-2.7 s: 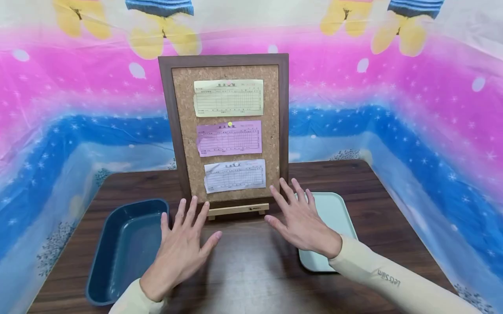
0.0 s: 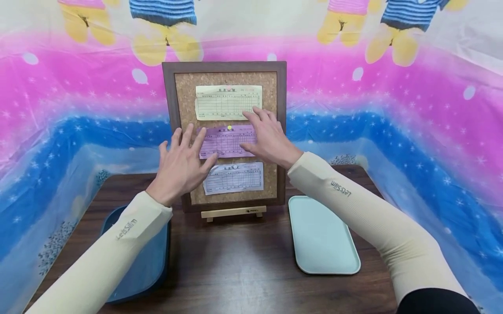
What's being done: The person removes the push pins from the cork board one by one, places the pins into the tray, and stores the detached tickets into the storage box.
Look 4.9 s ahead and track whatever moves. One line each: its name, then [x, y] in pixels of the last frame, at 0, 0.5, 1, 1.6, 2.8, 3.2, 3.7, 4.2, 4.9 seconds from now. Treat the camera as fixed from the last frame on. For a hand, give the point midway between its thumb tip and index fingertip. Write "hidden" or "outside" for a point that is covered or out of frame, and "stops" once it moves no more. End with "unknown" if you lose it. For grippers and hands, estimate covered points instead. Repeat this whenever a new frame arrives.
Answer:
pale yellow ticket: [229, 103] [229, 103] [229, 103] [229, 103] [228, 105] [229, 105] [228, 105] [225, 101] [211, 98]
pink push pin: [229, 90] [229, 90] [229, 90] [229, 90] [229, 89] [228, 90] [228, 89] [233, 86] [253, 88]
left hand: [209, 141] [199, 132] [192, 113] [193, 106] [195, 103] [195, 103] [196, 103] [191, 99] [175, 98]
right hand: [238, 130] [231, 113] [228, 103] [227, 96] [225, 93] [225, 94] [227, 96] [232, 92] [250, 91]

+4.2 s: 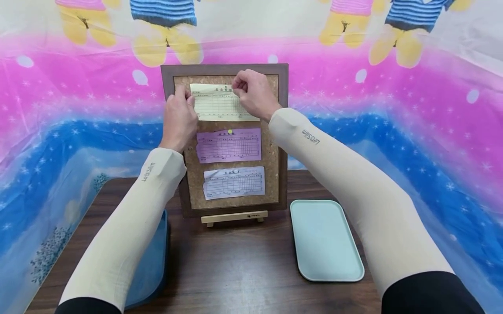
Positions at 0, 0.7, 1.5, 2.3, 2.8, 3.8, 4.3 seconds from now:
pale yellow ticket: [225, 103] [211, 100] [183, 104] [139, 131] [116, 170] [130, 237] [147, 246]
pink push pin: [233, 88] [253, 90] [274, 96] [301, 133] [308, 152] [306, 196] [307, 208]
left hand: [190, 101] [174, 100] [145, 106] [101, 131] [78, 165] [111, 240] [132, 262]
right hand: [232, 94] [250, 93] [269, 101] [294, 136] [301, 155] [300, 195] [301, 207]

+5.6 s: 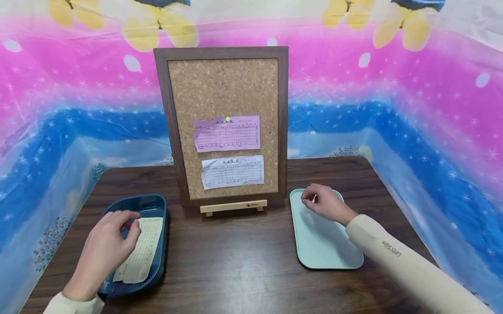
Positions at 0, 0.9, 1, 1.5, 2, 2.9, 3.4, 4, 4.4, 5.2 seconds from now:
pink push pin: [304, 201] [307, 216] stops
left hand: [142, 217] [175, 175] [177, 172] [185, 150] [191, 134] [196, 127] stops
right hand: [296, 199] [273, 170] [270, 167] [260, 153] [244, 137] [224, 123] stops

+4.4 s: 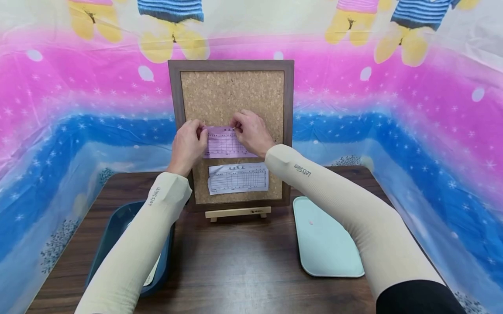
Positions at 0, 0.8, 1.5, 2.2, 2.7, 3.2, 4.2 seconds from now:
purple ticket: [234, 141] [233, 141] [233, 142] [214, 149] [193, 162] [158, 191] [128, 242]
yellow push pin: [234, 128] [233, 129] [233, 129] [253, 137] [273, 149] [290, 167] [303, 198]
left hand: [204, 131] [204, 133] [203, 133] [186, 136] [163, 150] [132, 175] [105, 230]
right hand: [231, 131] [230, 131] [231, 133] [251, 141] [270, 153] [286, 169] [298, 199]

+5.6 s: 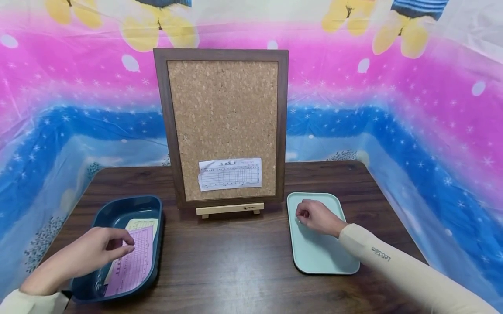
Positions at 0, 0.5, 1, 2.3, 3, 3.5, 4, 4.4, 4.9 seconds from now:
left hand: [138, 244] [150, 222] [159, 202] [198, 172] [202, 169] stops
right hand: [290, 215] [286, 205] [271, 192] [231, 166] [227, 164] [227, 164] [226, 166] [227, 169] [228, 170]

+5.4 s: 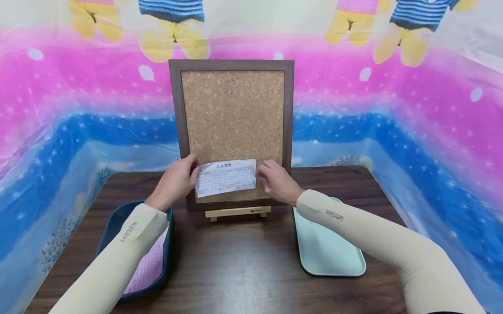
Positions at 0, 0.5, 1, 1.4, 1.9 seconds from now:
white ticket: [226, 178] [207, 189] [172, 208] [144, 226] hidden
white push pin: [257, 174] [273, 184] [286, 197] [296, 205] hidden
left hand: [200, 168] [182, 175] [148, 189] [118, 217] unknown
right hand: [254, 178] [268, 187] [280, 197] [290, 206] unknown

